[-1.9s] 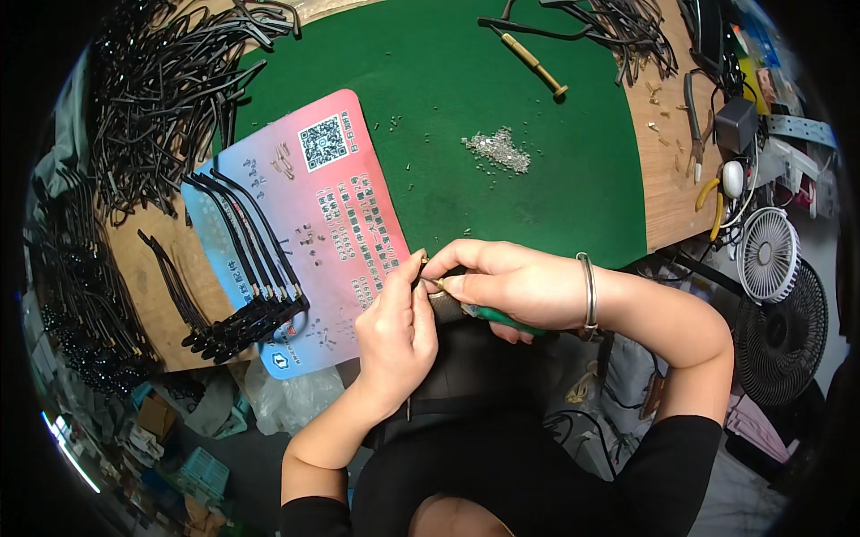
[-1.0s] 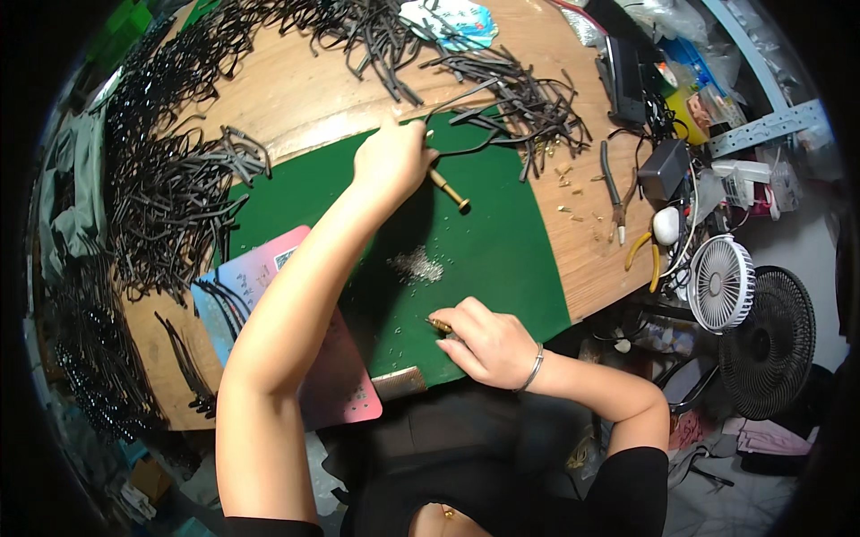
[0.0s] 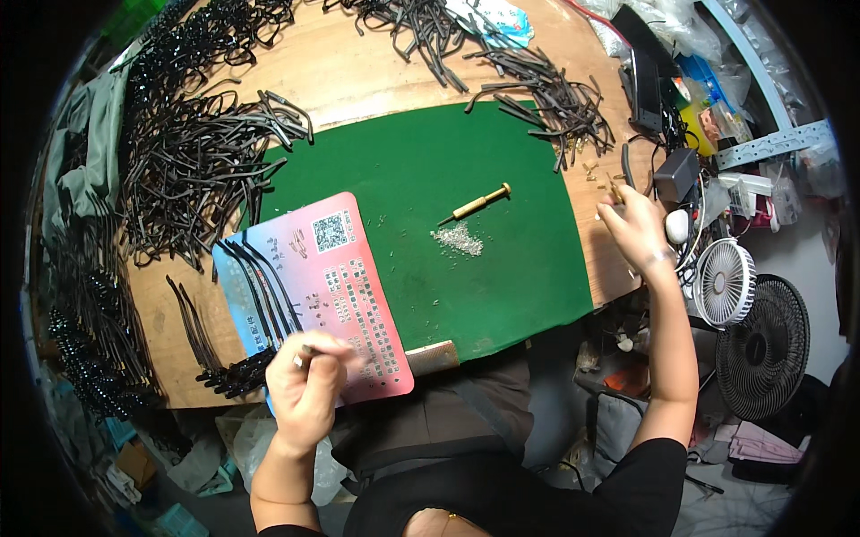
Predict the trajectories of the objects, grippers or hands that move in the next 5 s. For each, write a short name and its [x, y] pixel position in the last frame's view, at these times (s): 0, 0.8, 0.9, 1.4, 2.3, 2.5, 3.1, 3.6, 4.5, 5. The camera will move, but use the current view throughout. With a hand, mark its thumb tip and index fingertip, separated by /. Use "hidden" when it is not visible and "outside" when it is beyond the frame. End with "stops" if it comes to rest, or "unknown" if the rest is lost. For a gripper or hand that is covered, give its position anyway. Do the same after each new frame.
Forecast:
green electric screwdriver with brass tip: [618, 196] [471, 334] [467, 342] [460, 328] [494, 288] [477, 302] [423, 347] [448, 357] [461, 314] hidden
dark eyeglass temple arm: [301, 357] [406, 382] [400, 378] hidden hidden hidden hidden hidden hidden [378, 383]
dark eyeglass temple arm: [429, 257] [430, 366] [426, 364] [423, 366] [387, 341] [382, 343] [387, 343] [385, 339] [358, 318] [421, 330]
left hand: [331, 353]/[344, 339] [426, 370]/[439, 353] [425, 370]/[439, 356] [416, 372]/[428, 344] [387, 352]/[393, 328] [387, 345]/[394, 323] [389, 354]/[391, 323] [384, 348]/[386, 317] [366, 331]/[382, 314] [369, 350]/[364, 288]
right hand: [601, 209]/[607, 207] [434, 344]/[434, 332] [432, 348]/[434, 338] [439, 346]/[444, 321] [483, 306]/[462, 274] [477, 309]/[458, 282] [424, 358]/[406, 340] [414, 337]/[400, 341] [445, 329]/[438, 300] [362, 48]/[373, 45]

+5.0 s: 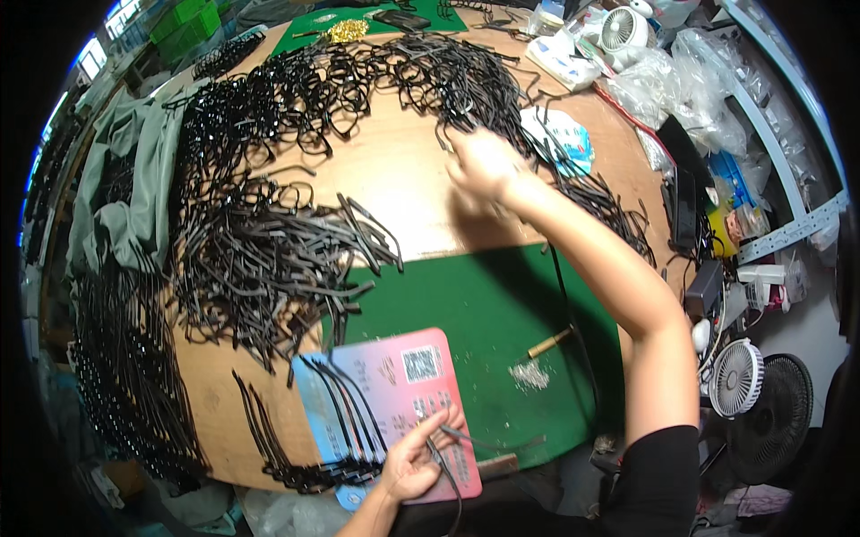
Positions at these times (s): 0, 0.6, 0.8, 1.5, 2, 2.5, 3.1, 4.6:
green electric screwdriver with brass tip: hidden hidden hidden hidden [500, 481] [525, 463] [543, 427] [501, 448]
dark eyeglass temple arm: [453, 486] [442, 479] [434, 500] [445, 490] [451, 488] [474, 484] [463, 500] [468, 499]
dark eyeglass temple arm: [494, 446] [493, 462] [473, 487] [389, 453] [382, 453] [402, 460] [412, 477] [402, 443]
black eyeglass frame front: hidden hidden hidden [478, 271] [470, 473] [478, 478] [456, 490] [459, 494]
bunch of black eyeglass frame fronts: [454, 124] [463, 162] [482, 203] [482, 217] stops
left hand: [444, 458]/[445, 408] [456, 446]/[456, 415] [453, 450]/[454, 437] [429, 447]/[425, 442] [440, 437]/[438, 431] [447, 436]/[448, 430] [438, 453]/[451, 443] [453, 446]/[456, 440]
right hand: [454, 169]/[461, 164] [482, 205]/[485, 195] [514, 260]/[517, 238] [507, 321]/[499, 301] [494, 488]/[490, 481] [513, 471]/[512, 458] [534, 441]/[519, 421] [499, 458]/[481, 442]

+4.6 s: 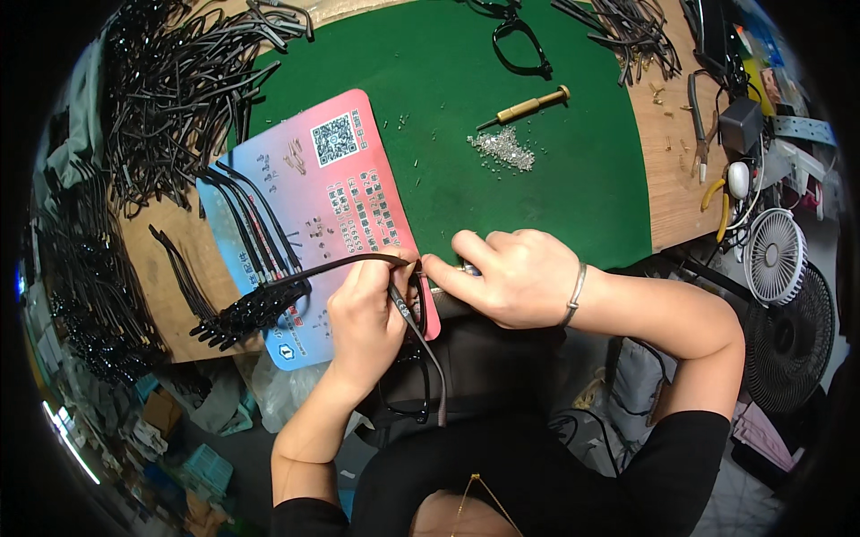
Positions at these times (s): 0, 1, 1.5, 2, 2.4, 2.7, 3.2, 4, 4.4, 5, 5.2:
green electric screwdriver with brass tip: [472, 270] [498, 245] [506, 243] [501, 250] [501, 288] [471, 307] [457, 309] [477, 290] [487, 277] [497, 268] [501, 259]
dark eyeglass temple arm: [427, 350] [389, 250] [381, 343] [378, 417] [344, 406] [375, 410] [365, 403] [311, 301] [183, 417] hidden hidden
dark eyeglass temple arm: [329, 266] [330, 202] [335, 196] [290, 157] [278, 153] [272, 161] [271, 156] [286, 160] [284, 453] hidden hidden
black eyeglass frame front: [414, 342] [395, 264] [388, 266] [379, 248] [374, 246] [378, 244] [377, 245] [362, 278] [249, 513] hidden hidden
stack of assembled black eyeglasses: [247, 295] [247, 295] [247, 295] [247, 295] [247, 295] [247, 295] [247, 295] [247, 295] [247, 295] [255, 299] [260, 326]
left hand: [403, 266]/[405, 257] [360, 236]/[354, 190] [395, 360]/[392, 349] [407, 332]/[400, 327] [397, 327]/[392, 324] [404, 320]/[403, 320] [405, 318]/[402, 319] [411, 351]/[364, 331] [167, 500]/[178, 482] [293, 317]/[264, 286] [286, 345]/[269, 329]
right hand: [470, 287]/[441, 260] [482, 285]/[461, 237] [498, 266]/[468, 235] [496, 268]/[462, 241] [487, 314]/[453, 293] [462, 334]/[434, 316] [453, 320]/[429, 304] [484, 311]/[459, 272] [486, 291]/[471, 258] [494, 279]/[479, 251] [494, 268]/[481, 246]

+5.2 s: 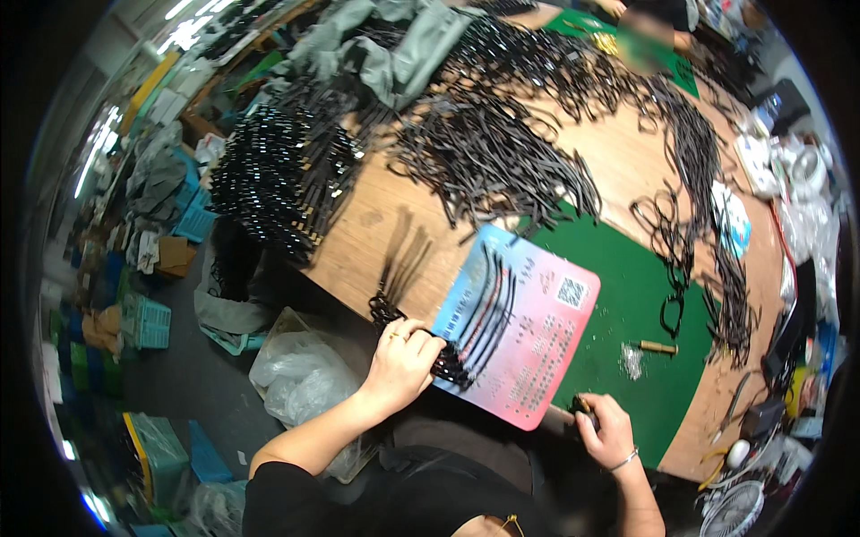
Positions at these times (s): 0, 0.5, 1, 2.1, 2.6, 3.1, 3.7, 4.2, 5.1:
green electric screwdriver with brass tip: [586, 412] [589, 406] [594, 402] [603, 401] [602, 407] [600, 410] [597, 408] [640, 425] [622, 438]
stack of assembled black eyeglasses: [425, 333] [381, 262] [317, 128] hidden hidden hidden hidden hidden hidden
dark eyeglass temple arm: hidden hidden hidden hidden hidden hidden [445, 232] [432, 165] [574, 429]
left hand: [427, 359]/[436, 341] [378, 296]/[386, 277] [302, 110]/[315, 100] [315, 210]/[318, 189] [395, 179]/[395, 156] [449, 147]/[427, 143] [432, 232]/[444, 221] [443, 177]/[446, 159] [561, 428]/[573, 419]
right hand: [579, 414]/[581, 398] [581, 409]/[584, 392] [576, 404]/[582, 393] [595, 401]/[594, 394] [591, 405]/[593, 395] [590, 411]/[595, 399] [585, 412]/[590, 398] [636, 423]/[637, 417] [611, 439]/[606, 436]

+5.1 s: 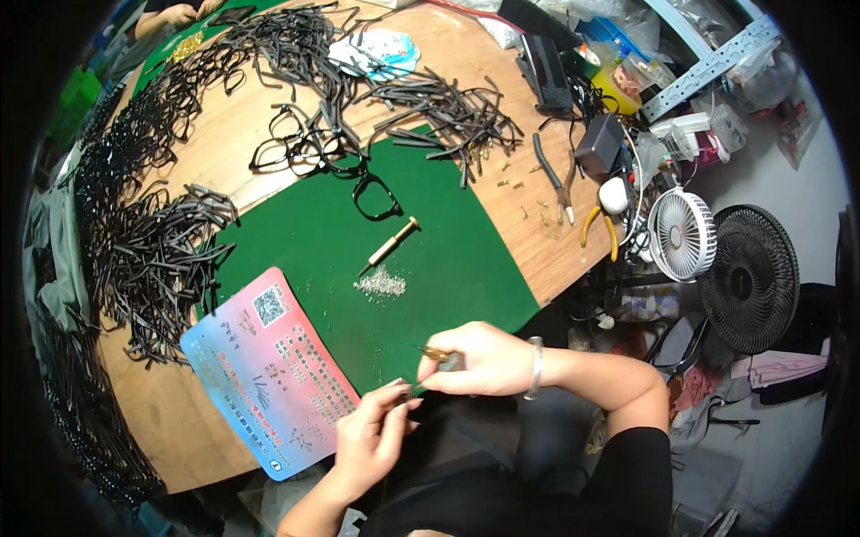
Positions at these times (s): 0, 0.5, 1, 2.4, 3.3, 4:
green electric screwdriver with brass tip: [450, 360] [421, 363] [419, 382] [430, 317] [393, 391] [381, 386]
dark eyeglass temple arm: [406, 393] [400, 400] [401, 420] [369, 399] [358, 388] [358, 385]
left hand: [394, 407]/[395, 388] [398, 413]/[402, 390] [403, 426]/[408, 400] [367, 406]/[364, 385] [360, 391]/[353, 373] [358, 390]/[353, 369]
right hand: [435, 378]/[434, 373] [400, 391]/[408, 389] [401, 417]/[401, 392] [419, 333]/[398, 312] [401, 398]/[378, 382] [376, 388]/[359, 379]

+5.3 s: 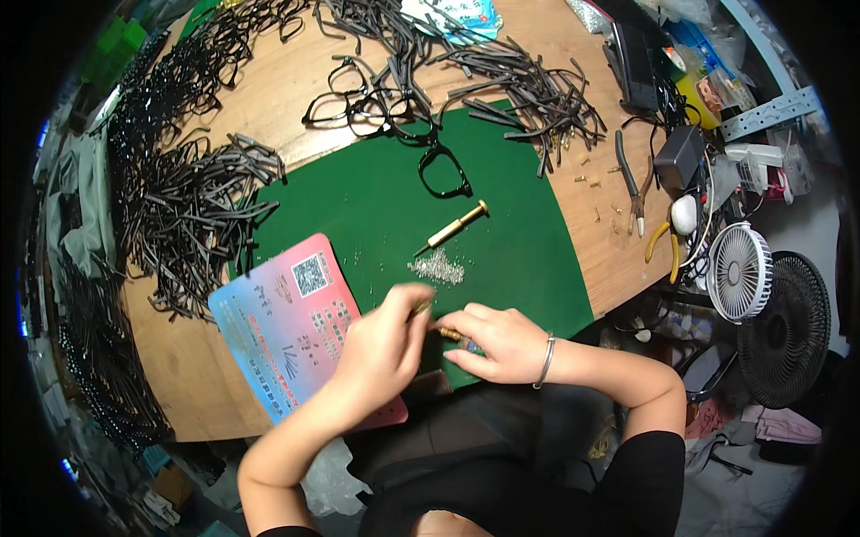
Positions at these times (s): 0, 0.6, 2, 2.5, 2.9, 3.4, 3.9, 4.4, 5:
green electric screwdriver with brass tip: [465, 342] [473, 336] hidden [498, 138] [570, 159] [576, 211] [455, 355] [456, 379] [458, 355]
black eyeglass frame front: [433, 148] [375, 208] hidden hidden [369, 211] stops
dark eyeglass temple arm: hidden hidden [426, 135] [402, 175] [364, 344] [395, 349] [423, 391] [419, 390] [424, 378]
small pile of dark temple arms: [535, 97] [535, 97] [500, 92] [434, 138] [443, 147] stops
left hand: [417, 306]/[418, 290] [361, 218]/[363, 210] [419, 148]/[408, 145] [386, 204]/[379, 195] [338, 365]/[334, 356] [386, 360]/[373, 351] [423, 405]/[432, 379] [420, 402]/[430, 379] [400, 399]/[408, 369]
right hand: [452, 356]/[446, 329] [460, 353]/[454, 328] [526, 90]/[545, 99] [484, 150]/[497, 141] [551, 169]/[559, 171] [546, 233]/[548, 234] [429, 368]/[432, 360] [418, 378]/[423, 371] [438, 377]/[439, 335]

